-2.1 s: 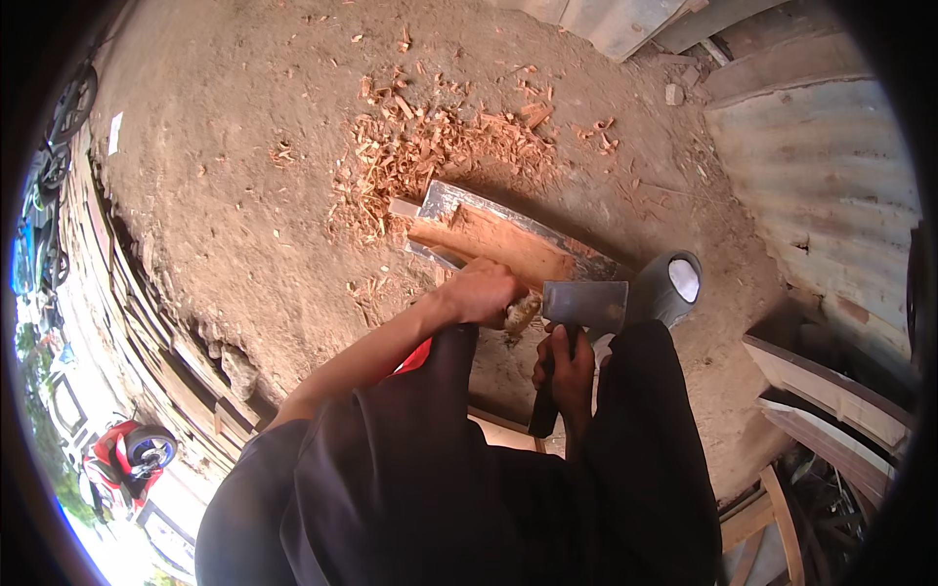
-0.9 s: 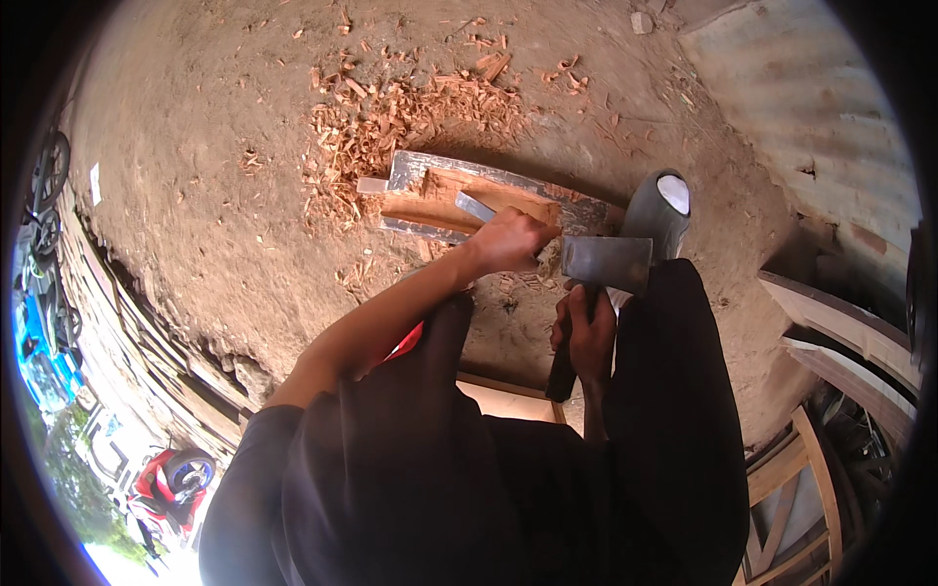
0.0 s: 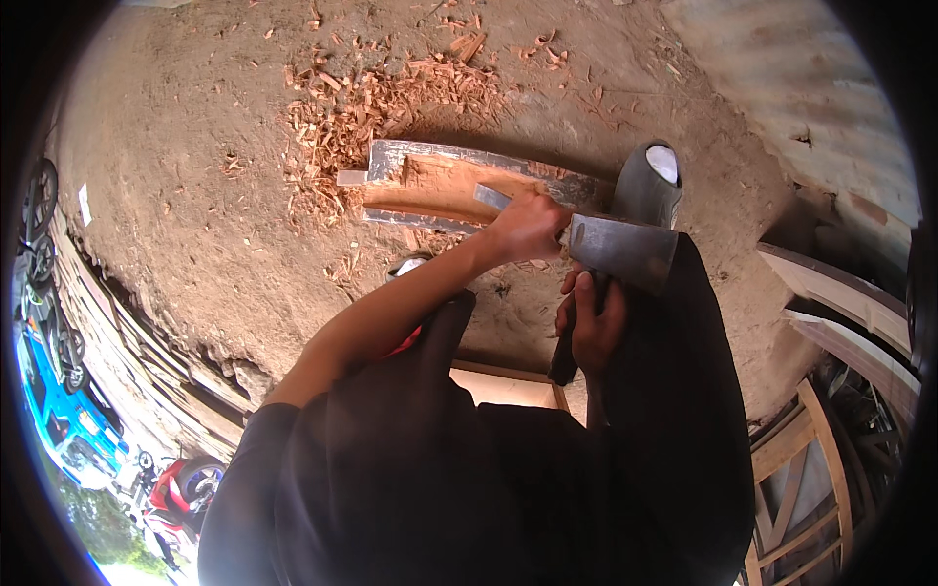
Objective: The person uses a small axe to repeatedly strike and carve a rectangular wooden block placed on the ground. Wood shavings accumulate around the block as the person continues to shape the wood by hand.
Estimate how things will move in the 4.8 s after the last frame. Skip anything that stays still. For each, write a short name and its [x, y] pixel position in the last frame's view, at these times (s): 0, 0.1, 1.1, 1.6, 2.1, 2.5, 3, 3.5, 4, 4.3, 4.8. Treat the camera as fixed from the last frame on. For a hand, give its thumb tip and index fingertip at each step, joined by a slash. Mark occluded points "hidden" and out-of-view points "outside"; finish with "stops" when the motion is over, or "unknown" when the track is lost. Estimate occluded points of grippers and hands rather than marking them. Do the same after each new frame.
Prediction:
small axe with dark handle: [607, 261] [613, 261] [613, 243] [600, 243] [589, 237] [605, 242] [598, 229] [587, 231] [588, 231] [588, 228] [592, 240]
chisel with frayed wooden handle: [557, 230] [559, 222] [548, 219] [539, 217] [533, 215] stops
left hand: [554, 235]/[563, 223] [553, 231]/[560, 217] [547, 221]/[551, 207] [538, 218]/[538, 207] [533, 217]/[534, 206] [532, 216]/[533, 205] [535, 215]/[543, 192] [531, 214]/[542, 188] [527, 214]/[547, 187] [529, 212]/[540, 189] [531, 214]/[540, 194]
right hand: [586, 275]/[576, 272] [584, 273]/[576, 271] [587, 259]/[580, 259] [576, 263]/[569, 266] [568, 262]/[561, 262] [573, 257]/[565, 259] [573, 253]/[567, 258] [567, 255]/[559, 257] [565, 254]/[561, 262] [572, 252]/[565, 258] [573, 255]/[564, 258]

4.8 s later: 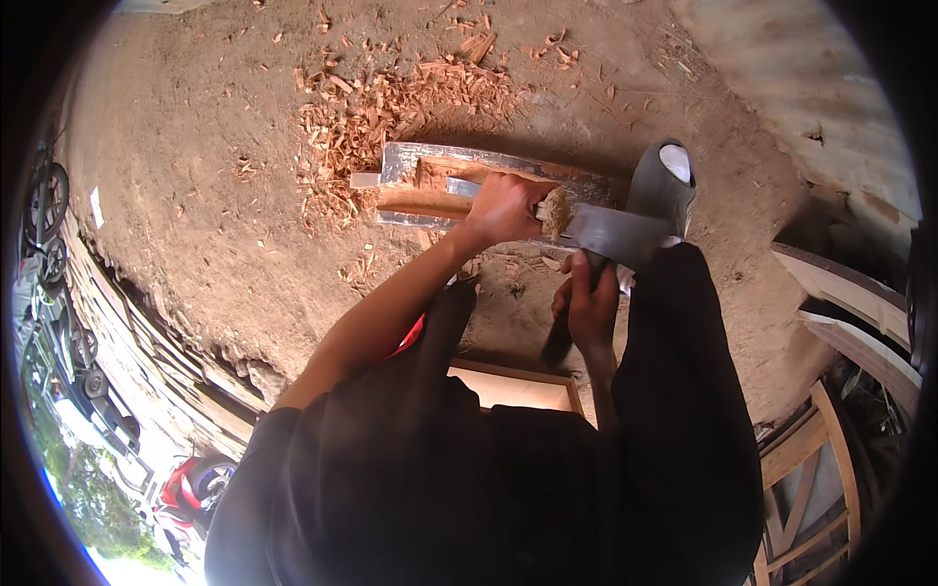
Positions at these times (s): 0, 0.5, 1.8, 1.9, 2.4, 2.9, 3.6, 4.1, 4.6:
small axe with dark handle: [605, 240] [619, 225] [598, 219] [623, 221] [596, 236] [618, 240] [622, 238] [619, 251] [611, 234]
chisel with frayed wooden handle: [542, 209] [536, 206] [534, 201] [532, 195] [531, 231] [556, 220] [553, 218] [542, 211] [551, 213]
left hand: [543, 214]/[552, 195] [535, 214]/[547, 189] [537, 215]/[531, 189] [532, 212]/[527, 190] [528, 231]/[531, 214] [550, 226]/[564, 205] [549, 222]/[556, 207] [543, 215]/[559, 187] [556, 220]/[565, 195]
right hand: [586, 255]/[577, 259] [596, 242]/[590, 244] [588, 239]/[581, 243] [589, 237]/[580, 240] [581, 261]/[572, 266] [593, 263]/[587, 264] [599, 258]/[592, 262] [594, 270]/[586, 263] [590, 257]/[581, 258]

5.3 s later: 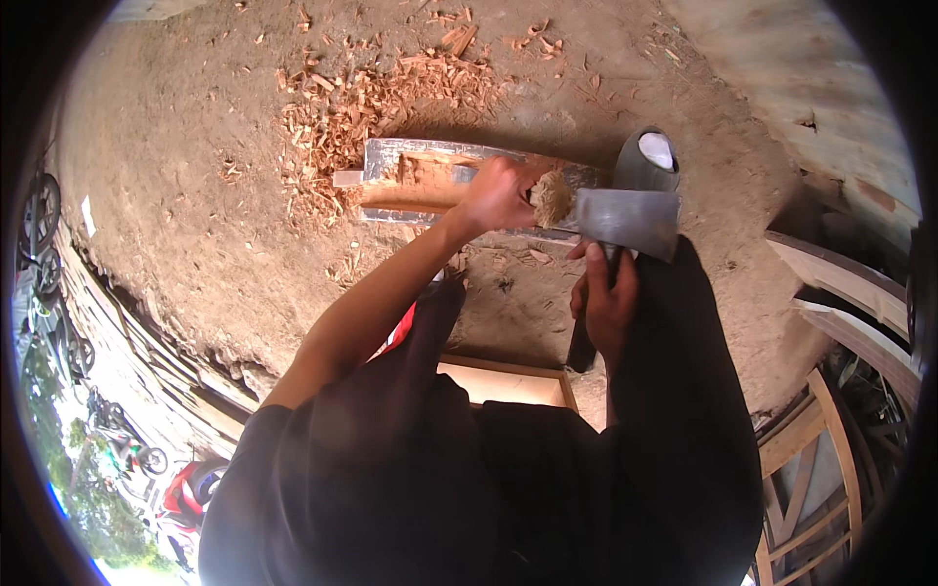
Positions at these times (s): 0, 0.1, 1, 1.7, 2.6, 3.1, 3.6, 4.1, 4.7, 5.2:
small axe with dark handle: [617, 229] [630, 232] [621, 234] [605, 218] [603, 221] [624, 222] [623, 220] [602, 219] stops

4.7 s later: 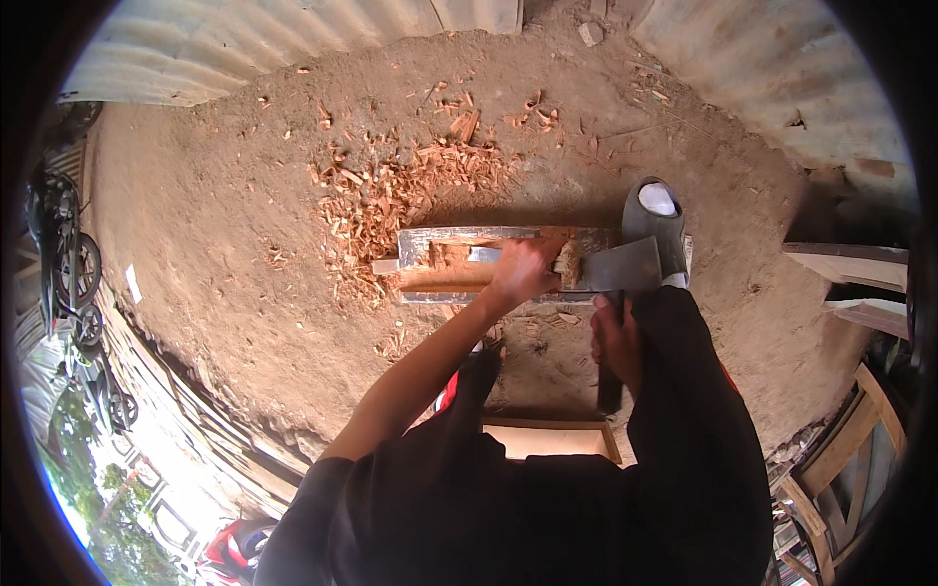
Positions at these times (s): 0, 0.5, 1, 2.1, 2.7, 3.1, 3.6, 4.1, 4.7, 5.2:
chisel with frayed wooden handle: [558, 264] [567, 259] [561, 255] [553, 262] [552, 260] [549, 273] [556, 261] [554, 248] [547, 264] [549, 284]
left hand: [552, 272]/[573, 228] [557, 275]/[577, 226] [554, 272]/[571, 223] [550, 272]/[562, 227] [552, 274]/[561, 228] [543, 276]/[555, 248] [549, 267]/[557, 239] [550, 251]/[548, 234] [541, 268]/[558, 230] [545, 285]/[552, 263]
right hand: [602, 297]/[599, 317] [603, 292]/[602, 310] [601, 293]/[594, 307] [602, 301]/[599, 308] [597, 300]/[597, 307] [596, 304]/[594, 313] [598, 309]/[594, 322] [597, 289]/[596, 300] [595, 292]/[592, 300] [588, 314]/[589, 320]

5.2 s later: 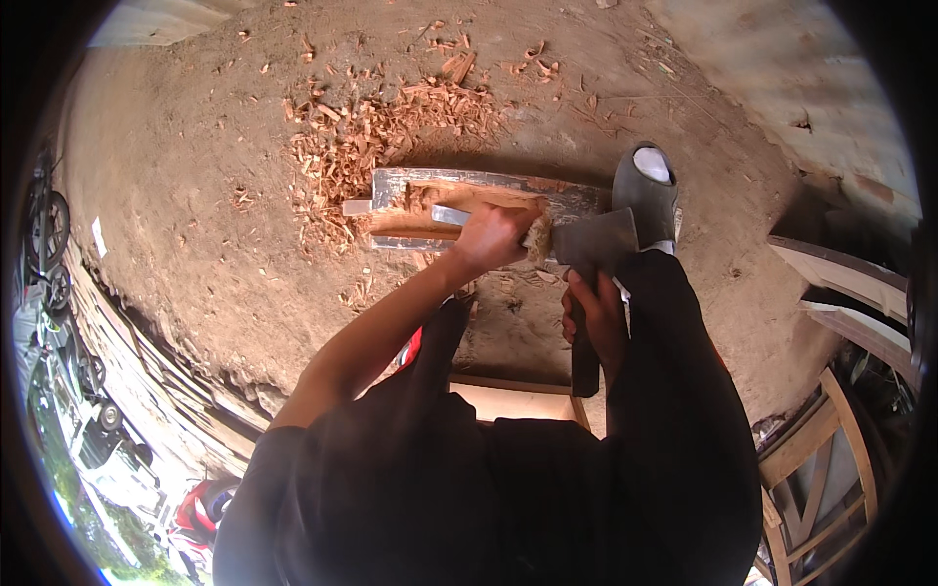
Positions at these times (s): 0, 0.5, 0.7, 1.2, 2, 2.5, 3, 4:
small axe with dark handle: [588, 245] [595, 246] [593, 247] [612, 248] [605, 245] [587, 233] [605, 240] [599, 248]
chisel with frayed wooden handle: [528, 239] [531, 221] [534, 223] [537, 220] [534, 214] [525, 210] [534, 227] [529, 213]
left hand: [523, 240]/[532, 218] [527, 226]/[543, 200] [528, 228]/[545, 203] [541, 227]/[548, 204] [535, 222]/[553, 184] [528, 226]/[547, 180] [532, 233]/[554, 202] [540, 218]/[558, 181]

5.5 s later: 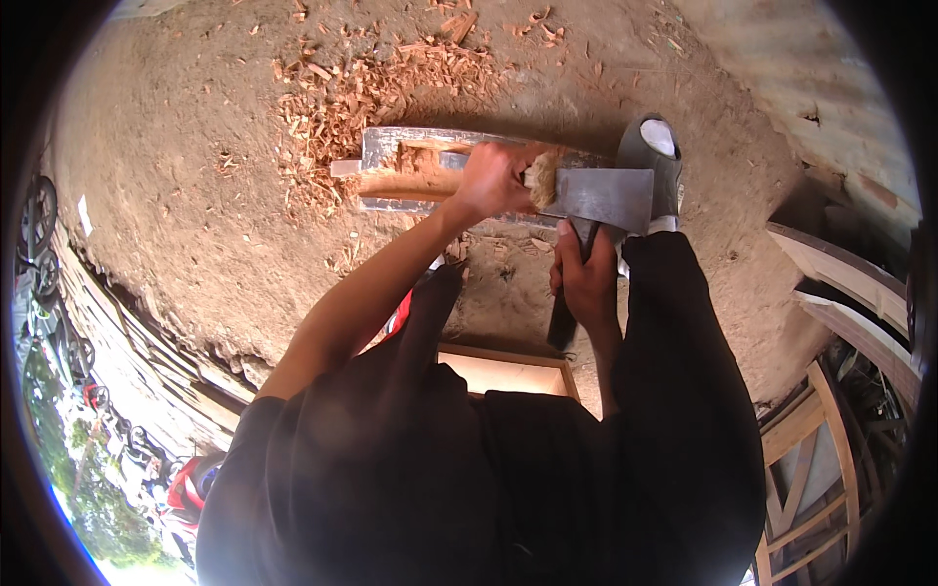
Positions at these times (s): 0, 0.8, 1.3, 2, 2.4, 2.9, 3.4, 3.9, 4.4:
small axe with dark handle: [595, 204] [592, 202] [618, 204] [610, 198] [616, 207] [621, 200] [598, 201] [593, 207] [613, 199]
left hand: [542, 194]/[556, 148] [535, 189]/[549, 145] [531, 193]/[551, 147] [531, 194]/[555, 147] [528, 198]/[551, 147] [531, 192]/[553, 149] [530, 198]/[537, 163] [529, 195]/[542, 148] [519, 195]/[532, 164]
right hand: [573, 223]/[575, 227] [575, 222]/[575, 230] [586, 219]/[584, 229] [585, 221]/[583, 231] [579, 223]/[579, 228] [593, 220]/[589, 228] [578, 226]/[576, 237] stops

